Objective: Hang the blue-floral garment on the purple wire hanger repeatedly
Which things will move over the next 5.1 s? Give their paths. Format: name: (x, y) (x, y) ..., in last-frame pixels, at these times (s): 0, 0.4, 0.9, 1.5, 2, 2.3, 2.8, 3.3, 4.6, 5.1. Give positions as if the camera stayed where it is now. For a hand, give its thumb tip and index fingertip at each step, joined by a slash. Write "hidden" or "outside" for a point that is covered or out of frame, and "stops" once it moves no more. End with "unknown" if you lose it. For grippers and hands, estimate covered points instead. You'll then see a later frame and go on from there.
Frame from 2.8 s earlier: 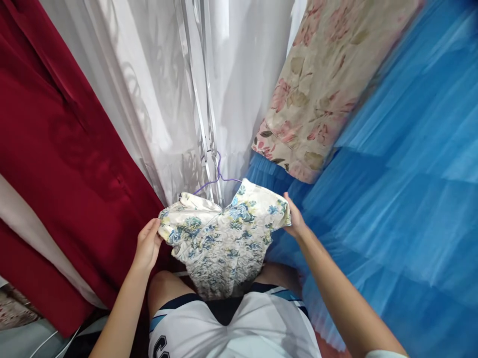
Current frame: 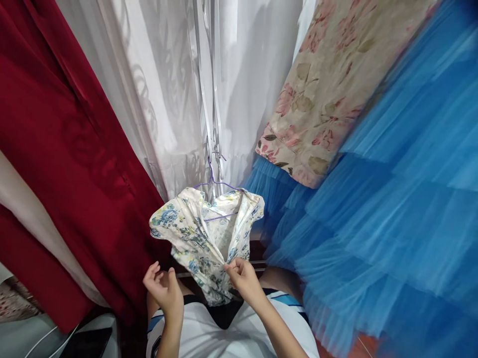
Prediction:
white blouse with blue floral print: (208, 242) (212, 236) (212, 232) (215, 240) (222, 221) (229, 236) (232, 277) (262, 284) (220, 237) (222, 239)
left hand: (178, 267)/(165, 263) (219, 272)/(220, 259) (232, 272)/(234, 275) (215, 204)/(218, 203) (153, 214)/(154, 211) (187, 236)/(189, 237) (239, 245)/(242, 233) (249, 287)/(249, 264) (173, 219)/(174, 217) (175, 214)/(168, 194)
right hand: (223, 264)/(231, 272) (216, 268)/(219, 273) (220, 194)/(222, 201) (217, 207)/(222, 213) (206, 244)/(209, 248) (224, 255)/(227, 258) (233, 251)/(237, 259) (265, 278)/(275, 281) (247, 205)/(239, 201) (247, 206)/(242, 207)

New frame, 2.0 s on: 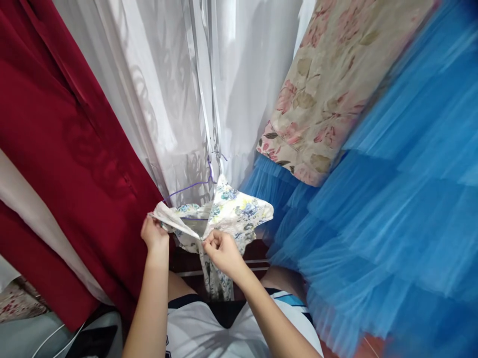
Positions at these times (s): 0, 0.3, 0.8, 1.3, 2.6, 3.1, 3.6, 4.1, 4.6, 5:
white blouse with blue floral print: (222, 221) (230, 236) (232, 278) (262, 285) (220, 237) (222, 240) (213, 238) (214, 241) (217, 243) (220, 238)
purple wire hanger: (211, 187) (211, 187) (211, 187) (211, 187) (211, 187) (208, 186) (209, 186) (210, 183) (210, 183) (207, 176)
left hand: (153, 215)/(155, 212) (187, 236)/(189, 237) (239, 246)/(242, 233) (249, 288)/(249, 265) (173, 220)/(174, 218) (176, 215)/(168, 195) (152, 208)/(162, 207) (176, 192)/(185, 181) (180, 195)/(183, 189) (185, 189)/(186, 186)
right hand: (206, 245)/(209, 249) (225, 256)/(228, 259) (233, 252)/(237, 259) (265, 279)/(275, 282) (247, 205)/(239, 201) (247, 206)/(242, 207) (254, 198)/(249, 199) (253, 210)/(249, 210) (268, 211)/(260, 216) (276, 187)/(264, 188)

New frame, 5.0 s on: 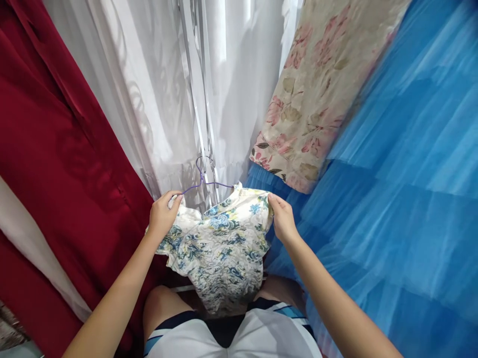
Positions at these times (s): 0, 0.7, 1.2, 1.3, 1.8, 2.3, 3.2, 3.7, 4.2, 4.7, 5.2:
white blouse with blue floral print: (217, 249) (164, 295) (224, 247) (219, 245) (226, 250) (218, 253) (227, 241) (229, 241) (230, 242) (224, 243) (230, 242)
purple wire hanger: (202, 186) (182, 226) (236, 184) (227, 180) (220, 194) stops
left hand: (181, 199)/(182, 196) (203, 221)/(214, 226) unknown
right hand: (269, 196)/(258, 197) (249, 240)/(239, 230) (291, 216)/(286, 223) (281, 206)/(277, 215) (295, 226)/(296, 226) (228, 252)/(228, 267) (222, 274)/(226, 287) (226, 260)/(233, 271) (231, 264)/(236, 277) (236, 231)/(234, 238) (236, 216)/(234, 221)

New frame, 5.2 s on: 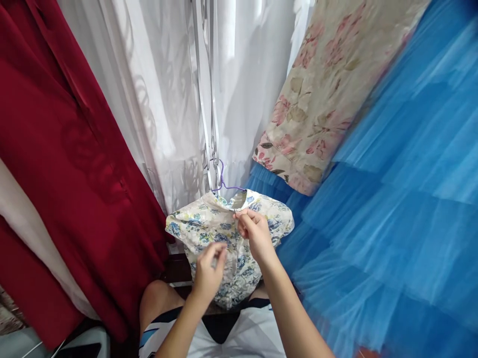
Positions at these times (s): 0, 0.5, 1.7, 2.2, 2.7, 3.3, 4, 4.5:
white blouse with blue floral print: (230, 239) (229, 239) (230, 236) (225, 239) (221, 268) (250, 304) (218, 255) (224, 243)
left hand: (225, 252)/(228, 247) (227, 210)/(228, 212) (167, 202)/(169, 204) (158, 205)/(161, 206) (201, 235)/(204, 236) (245, 294)/(250, 286) (193, 257)/(186, 262) (165, 237)/(169, 234)
right hand: (237, 213)/(235, 218) (232, 215)/(234, 222) (229, 256)/(232, 262) (217, 255)/(223, 265) (226, 251)/(224, 247) (248, 301)/(245, 298) (235, 212)/(233, 210) (247, 204)/(239, 199)

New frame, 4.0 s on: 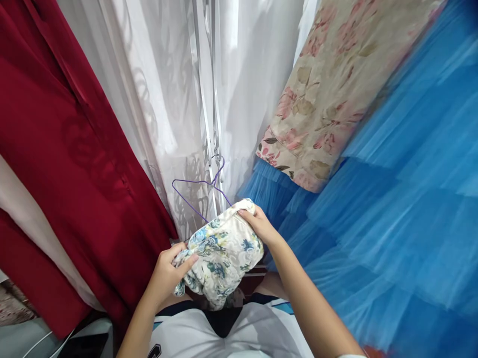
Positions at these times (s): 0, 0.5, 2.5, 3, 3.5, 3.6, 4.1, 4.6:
white blouse with blue floral print: (220, 255) (227, 242) hidden hidden (210, 253) (211, 253) (211, 252) (211, 244)
left hand: (195, 256)/(188, 261) (168, 235)/(172, 232) unknown
right hand: (238, 211)/(236, 209) (250, 203)/(242, 198) (275, 329)/(257, 322) (264, 328)/(250, 324) (223, 275)/(228, 283) (219, 270)/(228, 284) (222, 271)/(222, 286) (219, 234)/(219, 249)

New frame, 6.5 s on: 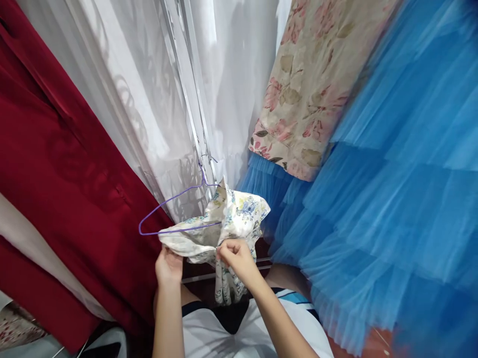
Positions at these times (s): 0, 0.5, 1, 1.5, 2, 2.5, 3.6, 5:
white blouse with blue floral print: (226, 229) (245, 258) (245, 288) (225, 267) (191, 249) (194, 252) (222, 244) (216, 245)
right hand: (220, 247)/(221, 260) (240, 267)/(240, 258) (242, 269)/(243, 274) (259, 254)/(255, 248) (223, 225)/(218, 214) (228, 224)/(230, 226) (260, 207)/(264, 187) (257, 203)/(250, 202)

